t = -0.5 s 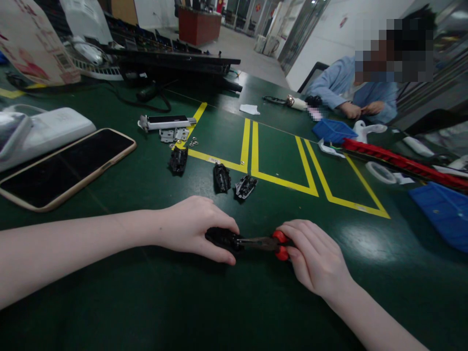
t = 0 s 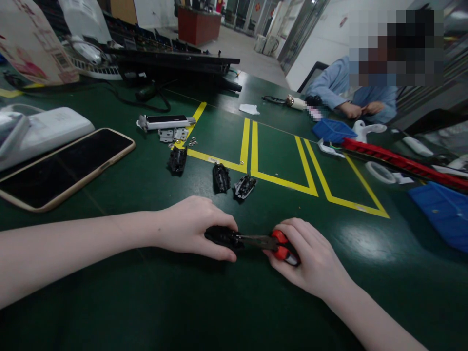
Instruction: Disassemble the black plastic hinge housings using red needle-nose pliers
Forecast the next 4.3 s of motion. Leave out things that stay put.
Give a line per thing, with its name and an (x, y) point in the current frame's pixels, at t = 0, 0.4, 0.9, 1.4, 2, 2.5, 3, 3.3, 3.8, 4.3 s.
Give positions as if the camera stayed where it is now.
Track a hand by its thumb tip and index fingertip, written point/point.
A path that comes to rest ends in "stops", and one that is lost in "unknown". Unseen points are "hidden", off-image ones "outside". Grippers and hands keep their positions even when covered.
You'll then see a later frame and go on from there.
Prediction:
left hand: (235, 259)/(235, 238) (233, 261)/(237, 235) (233, 258)/(238, 234) (236, 261)/(239, 234) (232, 256)/(242, 230) (235, 263)/(238, 237) (232, 258)/(242, 229) (234, 260)/(241, 232) (233, 264)/(240, 240) (225, 266)/(236, 232)
right hand: (270, 248)/(272, 233) (278, 247)/(276, 242) (277, 248)/(276, 244) (277, 248)/(275, 243) (278, 249)/(277, 245) (278, 249)/(277, 246) (278, 248)/(276, 244) (277, 249)/(276, 244) (278, 247)/(276, 239) (276, 248)/(274, 239)

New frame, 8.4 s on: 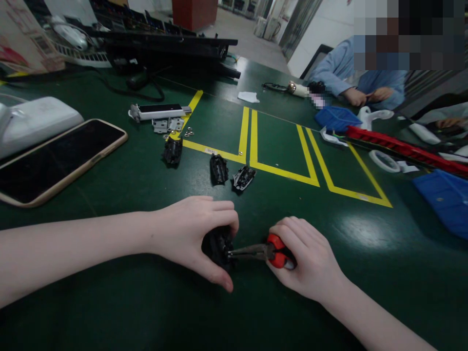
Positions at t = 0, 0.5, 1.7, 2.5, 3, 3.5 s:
black plastic hinge housing: (219, 248) (219, 244) (220, 246) (220, 247) (223, 239) hidden
left hand: (228, 287)/(230, 239) (229, 281)/(230, 239) (230, 281)/(230, 239) (232, 289)/(240, 231) unknown

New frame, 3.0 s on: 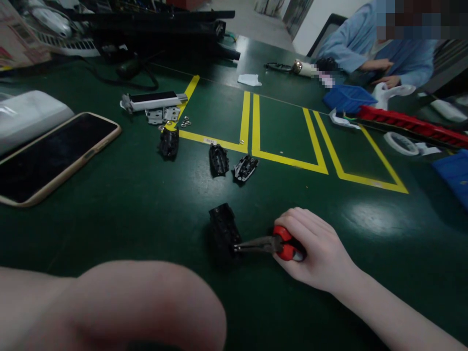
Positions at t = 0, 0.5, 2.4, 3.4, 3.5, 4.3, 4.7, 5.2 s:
red needle-nose pliers: (278, 244) (278, 245) (303, 236) (278, 227) (276, 226) (277, 230) stops
black plastic hinge housing: (225, 232) hidden (218, 223) (217, 220) (217, 223) (218, 224) stops
right hand: (274, 241)/(275, 234) (274, 241)/(275, 234) (293, 242)/(296, 212) (272, 235)/(276, 212) (270, 235)/(275, 211) (269, 237)/(276, 219) stops

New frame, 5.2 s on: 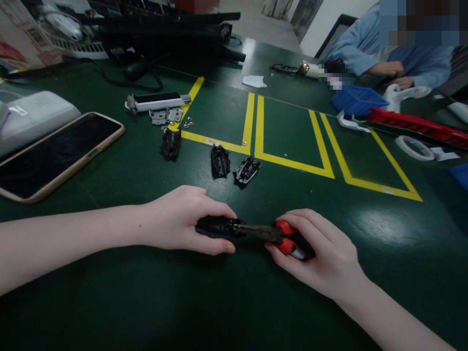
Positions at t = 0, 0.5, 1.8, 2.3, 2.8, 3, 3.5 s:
red needle-nose pliers: (280, 236) (281, 238) (287, 245) (299, 231) (281, 241) stops
black plastic hinge housing: (219, 228) (221, 232) (218, 225) (219, 227) (219, 243) stops
left hand: (229, 246)/(237, 227) (229, 251)/(241, 224) (232, 246)/(235, 226) (232, 249)/(233, 230) (227, 281)/(233, 246) (229, 284)/(234, 247) (231, 278)/(239, 250)
right hand: (273, 241)/(277, 224) (272, 243)/(277, 231) (277, 249)/(282, 222) (292, 236)/(285, 210) (267, 249)/(271, 219) (265, 251)/(268, 219) (264, 252)/(270, 229)

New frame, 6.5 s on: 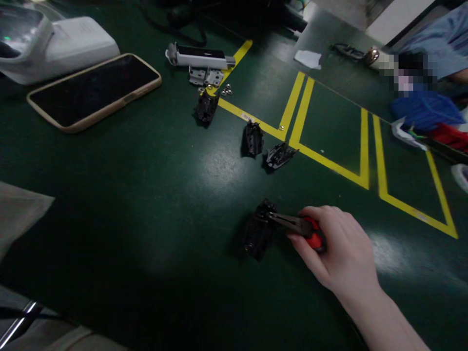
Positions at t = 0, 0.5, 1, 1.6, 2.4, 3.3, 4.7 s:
red needle-nose pliers: (306, 229) (307, 230) (312, 236) (293, 201) stops
black plastic hinge housing: (259, 231) (260, 234) (261, 244) (253, 213) (259, 210) stops
right hand: (291, 230)/(300, 219) (291, 232)/(299, 220) (295, 233)/(300, 219) (279, 206)/(287, 190) (285, 207)/(291, 191) stops

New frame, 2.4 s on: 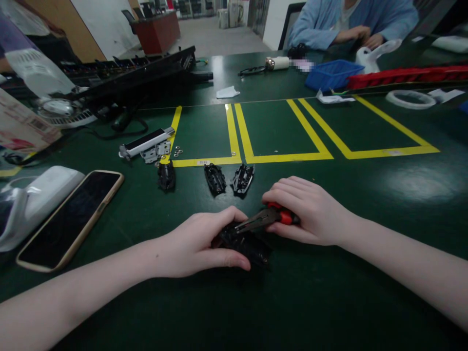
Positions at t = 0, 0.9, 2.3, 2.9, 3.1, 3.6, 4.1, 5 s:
red needle-nose pliers: (272, 215) (272, 215) (271, 214) (299, 183) (280, 200) (286, 191) (280, 198) (273, 195)
black plastic hinge housing: (242, 245) (242, 242) (240, 244) (240, 250) (239, 254) stops
left hand: (253, 266)/(253, 234) (257, 263)/(249, 230) (261, 272)/(241, 246) (257, 275)/(246, 244) (253, 278)/(246, 246) (251, 281)/(245, 250) (250, 279)/(244, 249) (247, 282)/(243, 248)
right hand: (264, 226)/(264, 206) (264, 225)/(265, 208) (263, 225)/(262, 205) (274, 196)/(283, 177) (280, 206)/(273, 187) (288, 201)/(273, 176) (295, 202)/(268, 175) (290, 206)/(269, 190)

